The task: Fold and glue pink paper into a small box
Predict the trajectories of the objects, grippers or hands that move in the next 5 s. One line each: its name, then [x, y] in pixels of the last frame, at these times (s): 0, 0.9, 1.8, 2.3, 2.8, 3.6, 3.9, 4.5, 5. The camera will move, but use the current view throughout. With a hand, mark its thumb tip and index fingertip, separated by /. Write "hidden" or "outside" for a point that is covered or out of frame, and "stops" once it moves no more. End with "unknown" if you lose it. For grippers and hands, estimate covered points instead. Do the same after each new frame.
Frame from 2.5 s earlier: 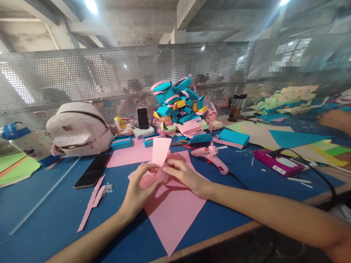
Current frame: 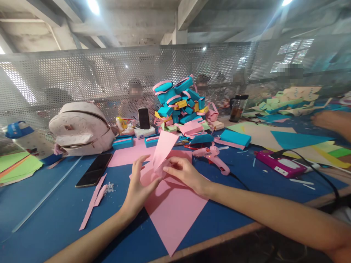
folded pink paper box: [161, 157] [165, 153] [164, 151] [164, 151] [164, 151] [164, 152] [162, 151] [164, 151] [160, 152]
left hand: [160, 175]/[151, 157] [162, 179]/[148, 149] [160, 178]/[138, 147] [160, 178]/[139, 147] [158, 177]/[139, 147] [158, 176]/[145, 149] [158, 175]/[158, 166] [154, 173]/[156, 174] [157, 175]/[154, 160]
right hand: [162, 167]/[161, 168] [164, 173]/[158, 168] [163, 176]/[160, 169] [163, 175]/[159, 167] [164, 173]/[159, 166] [164, 172]/[158, 167] [165, 169]/[159, 165] [165, 171]/[158, 166] [164, 172]/[158, 168]

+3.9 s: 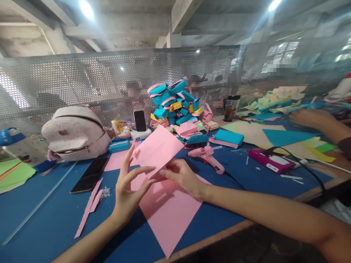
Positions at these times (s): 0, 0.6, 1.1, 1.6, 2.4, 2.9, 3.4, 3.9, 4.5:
left hand: [154, 177]/[153, 168] [149, 175]/[151, 177] [153, 178]/[149, 163] [155, 179]/[136, 151] [153, 180]/[137, 152] [150, 176]/[133, 149] [156, 181]/[137, 151] stops
right hand: [160, 171]/[154, 168] [160, 173]/[153, 168] [158, 175]/[154, 171] [158, 176]/[154, 174] [158, 174]/[157, 171] [164, 172]/[162, 171] [162, 173]/[161, 174] [162, 174]/[161, 177] [162, 176]/[160, 179]

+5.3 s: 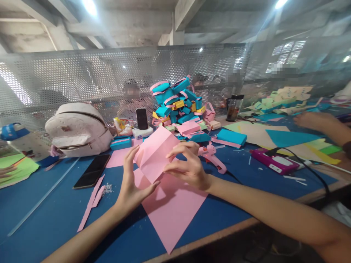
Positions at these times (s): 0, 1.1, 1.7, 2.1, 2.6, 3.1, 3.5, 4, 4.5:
folded pink paper box: [156, 154] [159, 156] [157, 155] [149, 150] stops
left hand: [158, 178]/[139, 148] [162, 182]/[142, 149] [160, 180]/[139, 149] [153, 172]/[132, 146] [152, 171]/[131, 146] stops
right hand: [166, 168]/[165, 171] [163, 177]/[162, 180] [164, 170]/[164, 173] [167, 160]/[167, 162] [165, 167]/[169, 167] [166, 163]/[163, 167] [165, 165]/[164, 156] [167, 163]/[164, 156] [168, 164]/[162, 161]

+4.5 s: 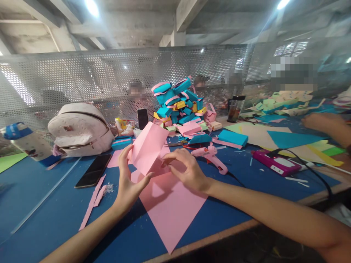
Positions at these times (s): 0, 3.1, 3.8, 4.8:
folded pink paper box: [149, 150] [116, 138] [137, 145] [130, 152]
left hand: [152, 171]/[132, 146] [139, 171]/[84, 147] [137, 171]/[123, 143] [107, 148]/[126, 143]

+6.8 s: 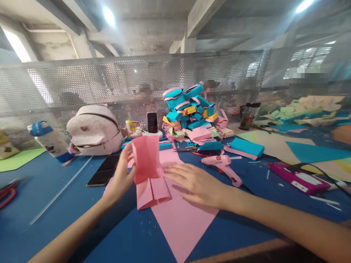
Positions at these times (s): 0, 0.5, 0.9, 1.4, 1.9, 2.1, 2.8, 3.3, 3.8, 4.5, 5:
folded pink paper box: [150, 172] [149, 171] [160, 167] [160, 158] [160, 158] [160, 157] [161, 162] stops
left hand: [138, 162]/[135, 143] [134, 192]/[152, 185] [152, 182]/[156, 184] [152, 174]/[156, 171] [154, 161]/[147, 144] [155, 163]/[145, 142] [154, 167]/[158, 162] [155, 169]/[155, 166] [158, 169]/[161, 166] [161, 167]/[162, 172] [155, 169]/[154, 172]
right hand: [178, 192]/[162, 178] [166, 180]/[158, 177] [175, 179]/[175, 181] [174, 173]/[170, 168] [172, 162]/[172, 151] [171, 164]/[169, 156] [172, 167]/[169, 158] [170, 167]/[168, 164] [170, 166]/[169, 163] [164, 167]/[166, 168] [172, 167]/[173, 167]

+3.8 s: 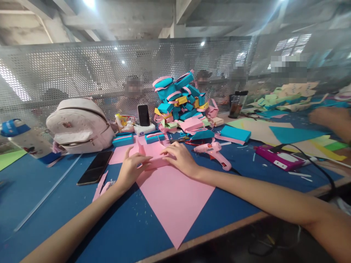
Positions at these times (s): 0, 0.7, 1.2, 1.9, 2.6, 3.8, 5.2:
folded pink paper box: [153, 155] [153, 155] [154, 154] [151, 151] [150, 154] [156, 161] [163, 155]
left hand: [150, 162]/[153, 158] [153, 160]/[155, 164] [147, 162]/[147, 165] [156, 167]/[149, 169] [146, 170]/[143, 171] [138, 172]/[135, 145] [159, 175]/[158, 153]
right hand: [162, 158]/[161, 155] [156, 160]/[158, 160] [164, 158]/[165, 158] [164, 161]/[162, 164] [166, 166]/[159, 164] [180, 175]/[179, 180] [163, 176]/[157, 179]

